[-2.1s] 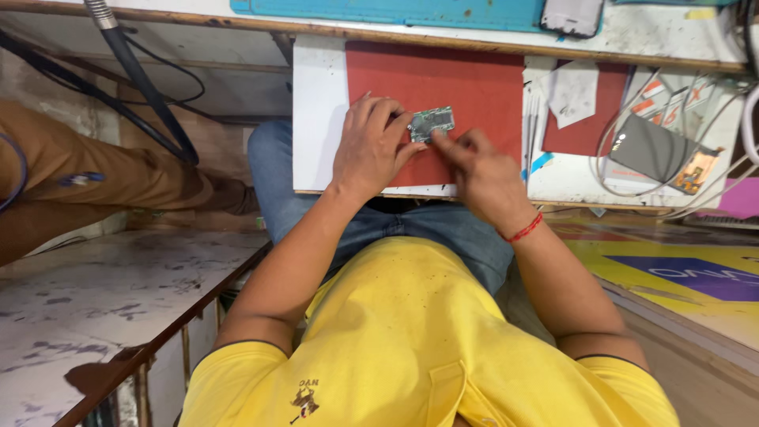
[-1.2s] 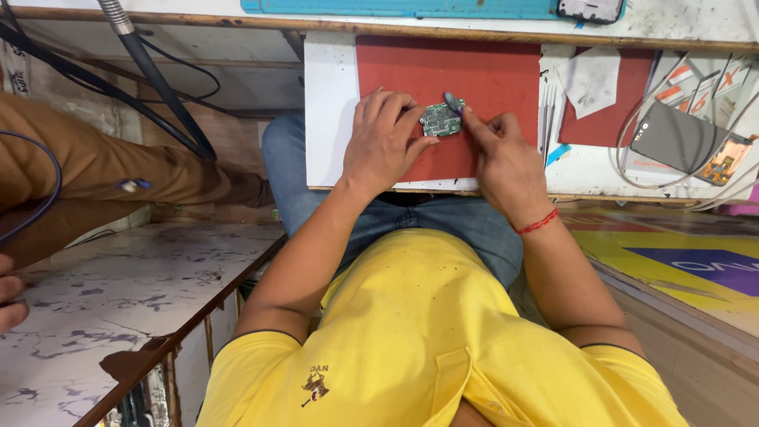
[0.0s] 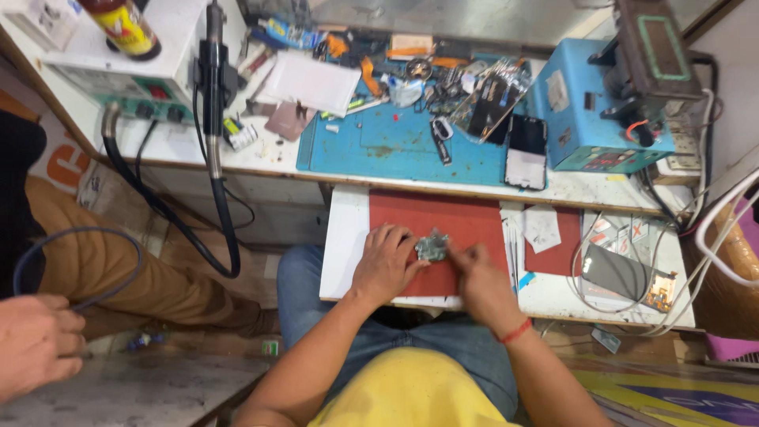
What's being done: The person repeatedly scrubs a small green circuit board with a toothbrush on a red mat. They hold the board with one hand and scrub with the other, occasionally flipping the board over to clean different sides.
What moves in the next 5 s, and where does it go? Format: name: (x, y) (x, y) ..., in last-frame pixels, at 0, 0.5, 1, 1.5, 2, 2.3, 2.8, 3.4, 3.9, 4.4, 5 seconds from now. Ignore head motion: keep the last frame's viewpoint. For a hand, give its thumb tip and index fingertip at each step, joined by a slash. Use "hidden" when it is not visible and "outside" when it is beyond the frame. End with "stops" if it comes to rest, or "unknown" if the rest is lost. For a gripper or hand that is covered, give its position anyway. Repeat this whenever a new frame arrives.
purple toothbrush: (441, 242) (447, 237) (445, 232) (441, 239) (441, 252) (437, 246) (436, 254) (437, 246) (438, 236) (453, 231) (433, 251)

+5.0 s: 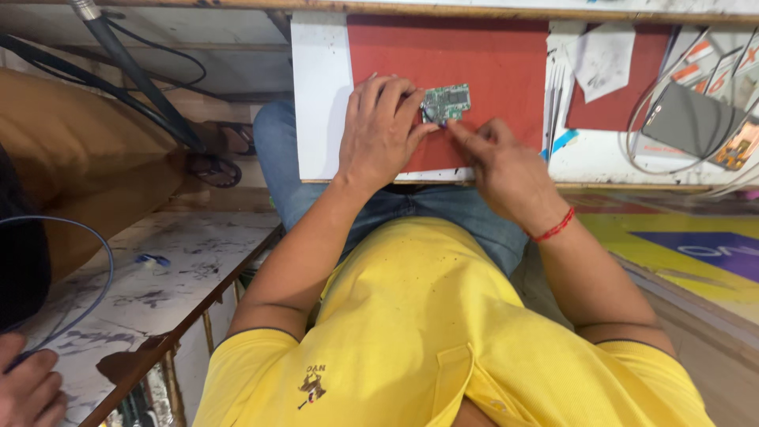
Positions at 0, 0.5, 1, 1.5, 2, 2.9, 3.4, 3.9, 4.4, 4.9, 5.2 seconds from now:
small green circuit board: (446, 103) (443, 108) (442, 113) (439, 119) (439, 119) (438, 120) (440, 120) (440, 118) (442, 111) stops
purple toothbrush: (436, 117) (461, 113) (451, 111) (453, 115) (452, 109) (432, 136) (429, 131) (429, 130) (432, 124) (428, 127) (439, 110)
left hand: (431, 133)/(417, 95) (433, 140)/(416, 98) (435, 141)/(415, 103) (429, 148)/(413, 109) (430, 149)/(412, 110) (427, 149)/(412, 111) (431, 149)/(413, 112) (428, 146)/(413, 108) (431, 141)/(416, 100) (428, 143)/(412, 104) (430, 138)/(415, 96)
right hand: (477, 150)/(454, 115) (484, 151)/(470, 118) (477, 156)/(455, 117) (476, 153)/(460, 117) (474, 151)/(454, 116) (456, 163)/(439, 134) (455, 159)/(438, 127) (461, 163)/(438, 128) (464, 164)/(439, 129) (462, 160)/(435, 123) (471, 152)/(447, 117)

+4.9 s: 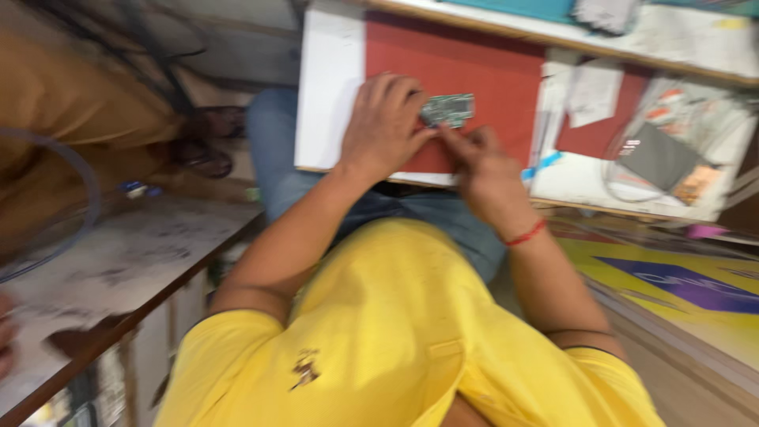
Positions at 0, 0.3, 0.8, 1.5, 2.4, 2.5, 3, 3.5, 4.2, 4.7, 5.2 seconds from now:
purple toothbrush: (435, 121) (447, 106) (462, 92) (477, 91) (469, 93) (452, 113) (459, 103) (459, 91) (465, 89) (451, 111) (469, 90)
left hand: (435, 137)/(423, 96) (436, 133)/(426, 89) (438, 130)/(427, 92) (439, 128)/(428, 85) (437, 125)/(431, 87) (437, 123)/(432, 84) (436, 126)/(431, 88) (437, 127)/(431, 89) (433, 129)/(420, 95) stops
right hand: (466, 158)/(443, 118) (474, 151)/(455, 114) (484, 144)/(468, 100) (485, 141)/(478, 103) (496, 133)/(479, 100) (490, 151)/(460, 116) (500, 129)/(469, 105) (500, 121)/(471, 96) (483, 134)/(473, 101) (470, 145)/(460, 114) (483, 136)/(475, 99)

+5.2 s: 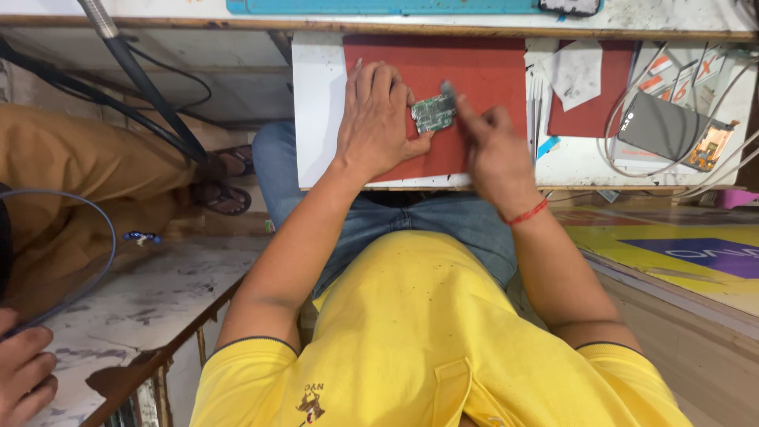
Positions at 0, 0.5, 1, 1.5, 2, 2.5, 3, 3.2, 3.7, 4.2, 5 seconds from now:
purple toothbrush: (452, 95) (451, 87) (446, 105) (438, 111) (440, 117) (446, 110) (444, 113) (433, 128) (430, 123) (433, 125) (435, 115)
right hand: (472, 138)/(459, 103) (474, 140)/(462, 102) (471, 140)/(450, 101) (468, 152)/(447, 117) (468, 148)/(453, 115) (469, 140)/(451, 107) (467, 146)/(449, 110) (467, 158)/(446, 121) (463, 153)/(448, 120) (459, 152)/(446, 120) (455, 152)/(443, 122)

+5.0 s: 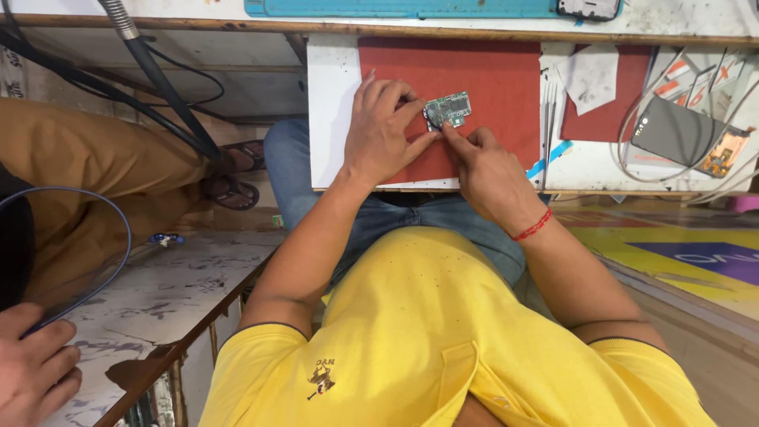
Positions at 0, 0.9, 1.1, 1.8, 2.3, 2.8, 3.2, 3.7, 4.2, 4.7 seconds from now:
purple toothbrush: (440, 120) (458, 92) (462, 90) (454, 107) (452, 104) (448, 103) (448, 111) (446, 119) (452, 124) (455, 131)
right hand: (460, 157)/(448, 127) (480, 139)/(461, 110) (475, 133)/(461, 105) (483, 140)/(463, 108) (472, 139)/(460, 106) (472, 135)/(458, 103) (468, 141)/(454, 107) (470, 156)/(452, 121) (465, 152)/(462, 126) (464, 151)/(462, 129)

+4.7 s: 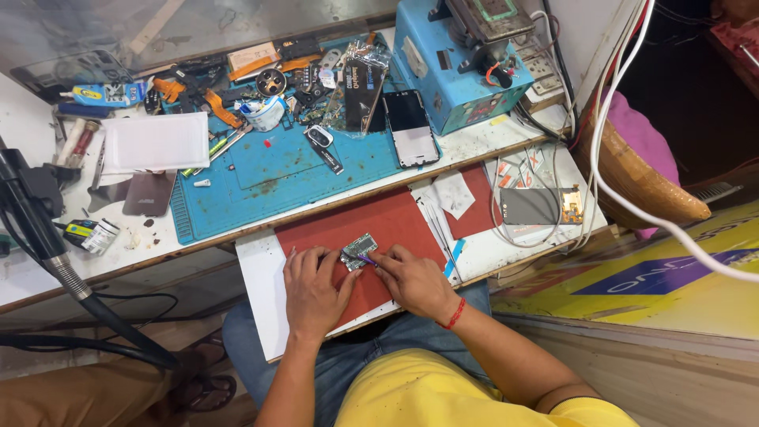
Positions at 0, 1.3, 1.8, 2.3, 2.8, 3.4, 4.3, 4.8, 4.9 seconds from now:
purple toothbrush: (364, 259) (361, 256) (360, 261) (364, 238) (358, 260) (363, 245) (361, 239) (360, 237) (350, 258)
right hand: (377, 271)/(369, 254) (379, 272)/(366, 249) (394, 278)/(368, 252) (387, 267)/(370, 244) (392, 277)/(367, 254) (391, 268)/(370, 249) (388, 269)/(364, 247) (389, 264)/(365, 243) (386, 274)/(361, 253)

